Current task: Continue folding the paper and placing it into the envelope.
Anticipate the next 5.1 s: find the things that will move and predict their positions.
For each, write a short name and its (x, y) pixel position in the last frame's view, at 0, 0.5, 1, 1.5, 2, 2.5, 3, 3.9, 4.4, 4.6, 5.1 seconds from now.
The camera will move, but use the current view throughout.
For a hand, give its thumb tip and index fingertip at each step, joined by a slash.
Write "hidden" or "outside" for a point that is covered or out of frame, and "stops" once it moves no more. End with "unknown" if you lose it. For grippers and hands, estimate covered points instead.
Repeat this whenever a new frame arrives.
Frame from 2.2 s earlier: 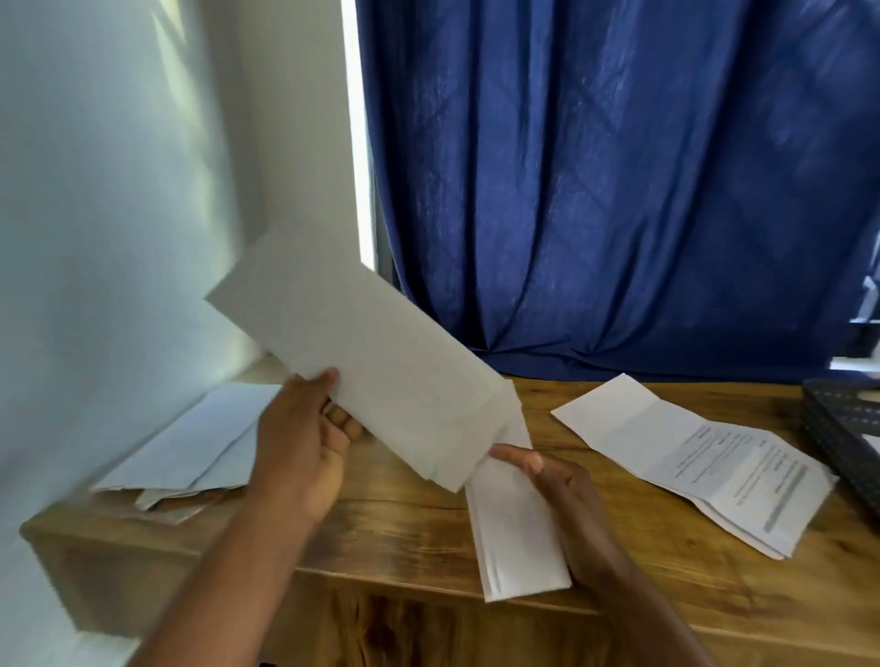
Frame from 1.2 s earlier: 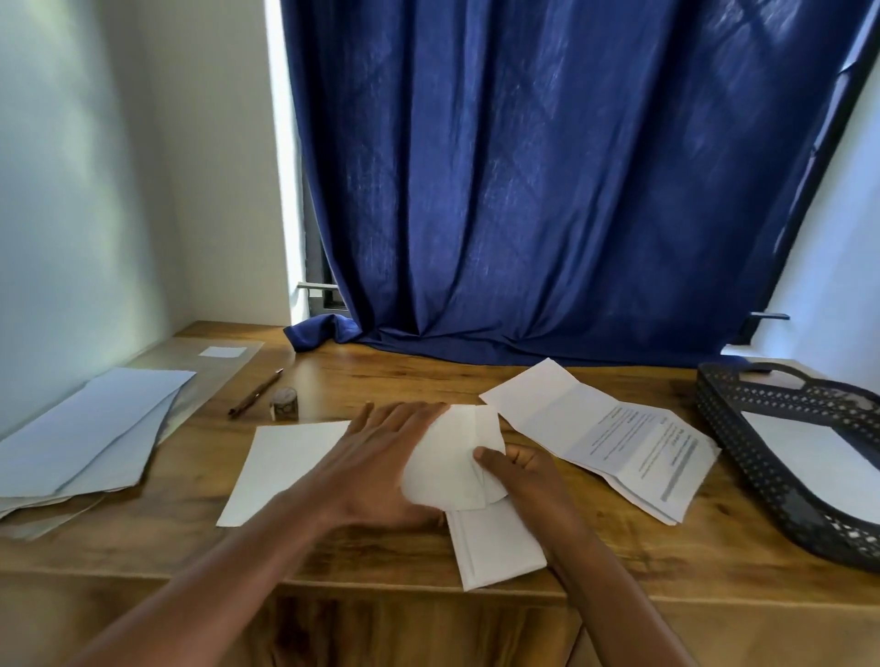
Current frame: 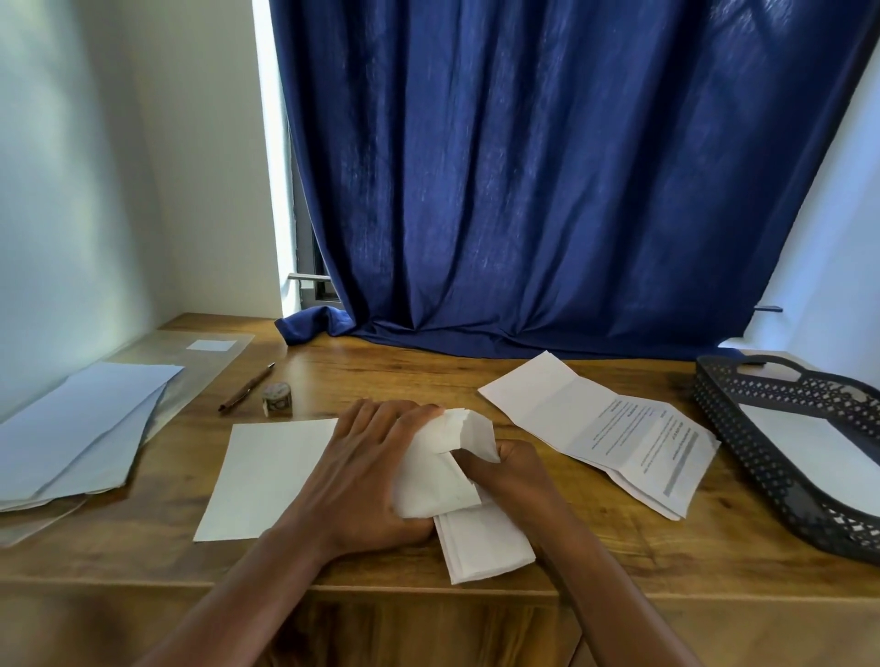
long white envelope: (351, 476) (334, 468) (327, 466) (325, 466) (324, 466) (323, 467) (324, 470) (333, 486) (324, 485) (323, 486) (340, 499)
folded white paper: (480, 525) (546, 446) (556, 466) (505, 455) (479, 460) (481, 444) hidden hidden hidden hidden hidden
left hand: (448, 527)/(438, 409) (439, 501)/(414, 387) (437, 493)/(404, 383) (445, 509)/(430, 398) (443, 505)/(428, 398) (442, 502)/(424, 399) (441, 504)/(426, 402) (429, 476)/(425, 427) (432, 477)/(436, 435) (432, 476)/(437, 434) (382, 536)/(377, 472)
right hand: (444, 442)/(465, 446) (542, 427)/(577, 357) (543, 438)/(542, 433) (500, 432)/(503, 411) (449, 420)/(465, 369) (519, 445)/(518, 455) (444, 447)/(439, 462) (485, 458)/(470, 440) (453, 490)/(429, 454) (431, 530)/(434, 461) (435, 593)/(449, 478)

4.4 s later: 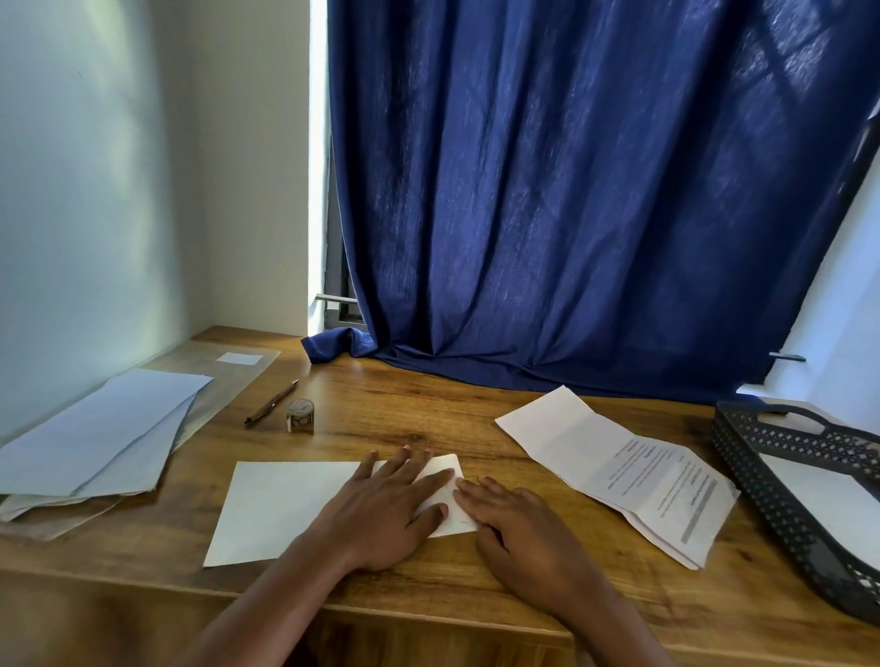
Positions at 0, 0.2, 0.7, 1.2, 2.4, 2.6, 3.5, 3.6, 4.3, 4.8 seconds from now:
long white envelope: (344, 505) (343, 506) (362, 523) (366, 587) (403, 516) (395, 515) stops
small roll of stamps: (300, 415) (300, 415) (300, 415) (300, 415) (300, 415) (300, 415) (301, 416) (315, 418) (366, 429) (366, 429)
left hand: (450, 505)/(454, 463) (449, 504)/(454, 462) (400, 561)/(397, 495) (240, 607)/(273, 571) (328, 494)/(329, 473) (327, 493)/(328, 474) (294, 428)/(327, 409) (324, 429)/(336, 406) (332, 380)/(344, 396) (298, 441)/(303, 433)
right hand: (470, 520)/(447, 482) (447, 559)/(452, 489) (450, 624)/(466, 507) (504, 627)/(486, 605) (494, 476)/(497, 474) (473, 509)/(487, 468) (476, 520)/(484, 470) stops

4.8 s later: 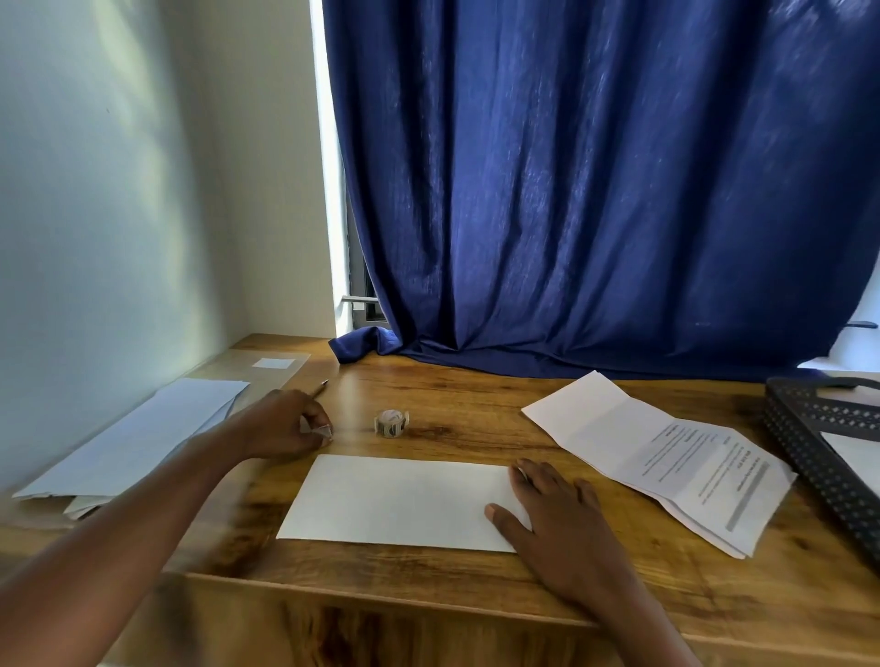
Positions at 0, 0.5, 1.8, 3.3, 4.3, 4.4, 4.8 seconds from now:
long white envelope: (410, 503) (410, 503) (398, 501) (400, 501) (400, 502) (397, 502) (392, 504)
small postage stamp: (323, 432) (443, 423) (495, 467) (490, 481) (490, 479) (490, 479) (512, 479)
left hand: (327, 437)/(332, 430) (439, 428)/(445, 422) (480, 502)/(483, 464) (481, 505)/(490, 464) (481, 506)/(485, 464) (479, 502)/(468, 450) (486, 511)/(449, 414)
right hand: (497, 506)/(506, 459) (489, 495)/(511, 449) (495, 457)/(502, 468) (481, 467)/(506, 454) (483, 471)/(502, 453) (493, 445)/(504, 451) (440, 469)/(444, 460)

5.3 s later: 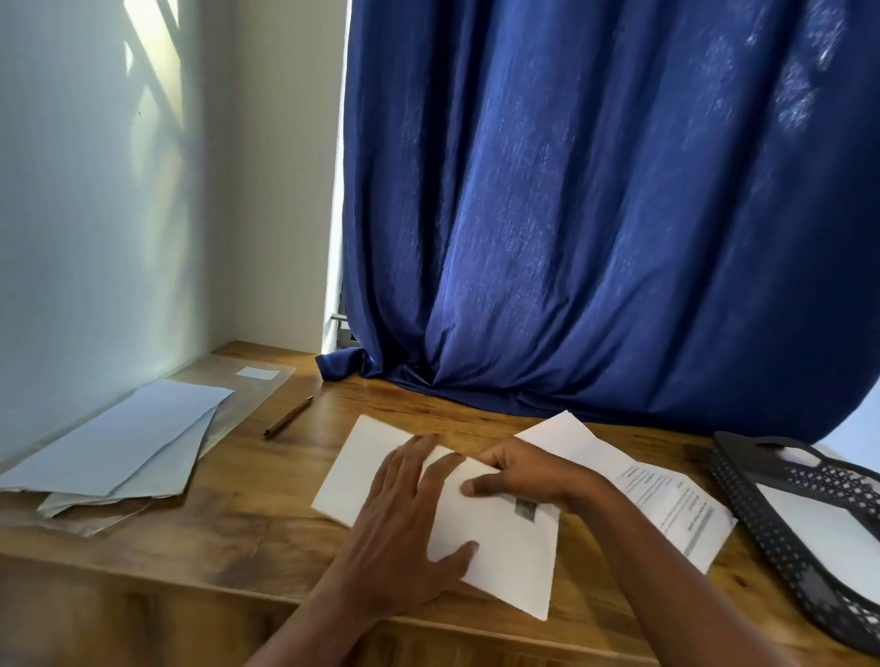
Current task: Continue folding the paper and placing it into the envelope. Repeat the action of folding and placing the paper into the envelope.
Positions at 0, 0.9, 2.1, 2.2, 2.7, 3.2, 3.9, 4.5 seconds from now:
long white envelope: (443, 513) outside (850, 549) stops
printed white paper sheet: (626, 484) (626, 484) (615, 475) (612, 474) (616, 477) (478, 535) (462, 541) (445, 543)
small postage stamp: (525, 509) outside outside outside outside hidden hidden hidden
left hand: (482, 547)/(462, 454) (579, 552)/(563, 505) (572, 550)/(560, 508) (572, 550)/(560, 508) (536, 500)/(538, 466) (448, 566)/(438, 502) (463, 523)/(452, 475) (413, 508)/(395, 466)
right hand: (461, 483)/(464, 485) outside (603, 519)/(609, 504) (611, 507)/(610, 496) (607, 520)/(596, 508) (503, 620)/(473, 593) (474, 499)/(464, 469) (512, 524)/(516, 481)

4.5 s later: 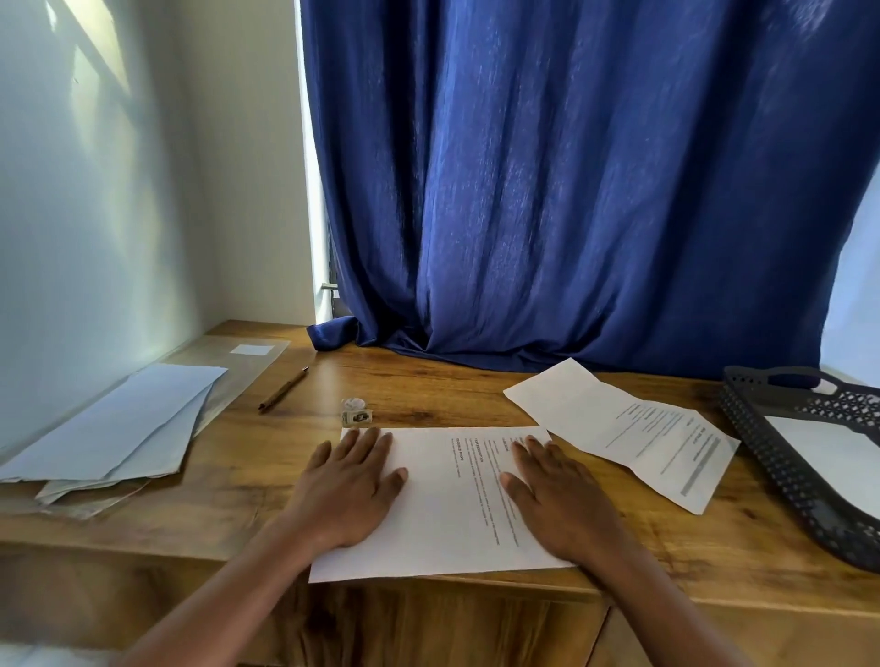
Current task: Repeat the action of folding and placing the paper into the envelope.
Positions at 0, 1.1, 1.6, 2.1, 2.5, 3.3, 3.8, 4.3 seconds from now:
printed white paper sheet: (443, 498) (452, 497) (446, 497) (447, 496) (445, 496) (446, 496) (446, 524) (465, 463)
left hand: (407, 467)/(390, 428) (413, 487)/(401, 437) (414, 488)/(402, 437) (499, 528)/(487, 467) (408, 495)/(391, 440) (405, 497)/(389, 440) (391, 514)/(382, 495) (402, 478)/(380, 410)
right hand: (509, 475)/(516, 432) (471, 471)/(481, 434) (512, 496)/(522, 449) (514, 496)/(521, 448) (502, 490)/(520, 449) (493, 455)/(507, 421) (467, 594)/(438, 519) (524, 489)/(515, 473)

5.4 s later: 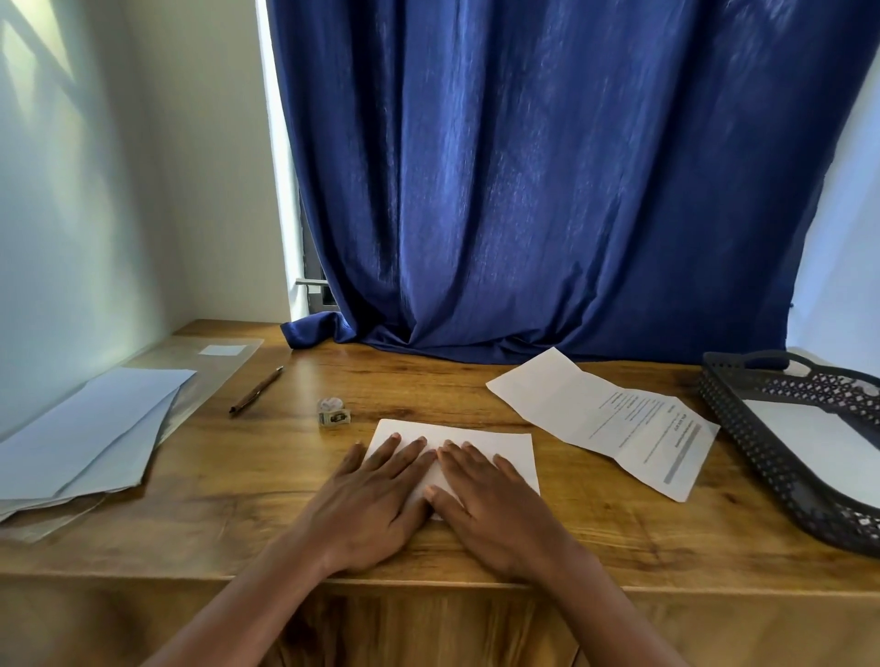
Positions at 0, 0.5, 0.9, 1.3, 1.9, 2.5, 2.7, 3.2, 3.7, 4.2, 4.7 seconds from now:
printed white paper sheet: (450, 468) (453, 471) (442, 499) (447, 529) (461, 479) (452, 507) (451, 509) (441, 479) (432, 501) stops
left hand: (432, 491)/(438, 443) (435, 490)/(406, 435) (446, 583)/(396, 456) (398, 603)/(411, 508) (359, 416)/(367, 378) (435, 480)/(430, 372) (434, 490)/(455, 410) (430, 444)/(454, 403) (446, 532)/(430, 458) (431, 525)/(435, 460) (423, 502)/(410, 452)
right hand: (432, 491)/(437, 442) (487, 489)/(500, 436) (467, 603)/(472, 478) (498, 604)/(481, 512) (529, 427)/(528, 409) (491, 465)/(502, 454) (482, 459)/(490, 442) (473, 439)/(466, 410) (468, 534)/(463, 475) (424, 514)/(428, 457) (465, 516)/(474, 460)

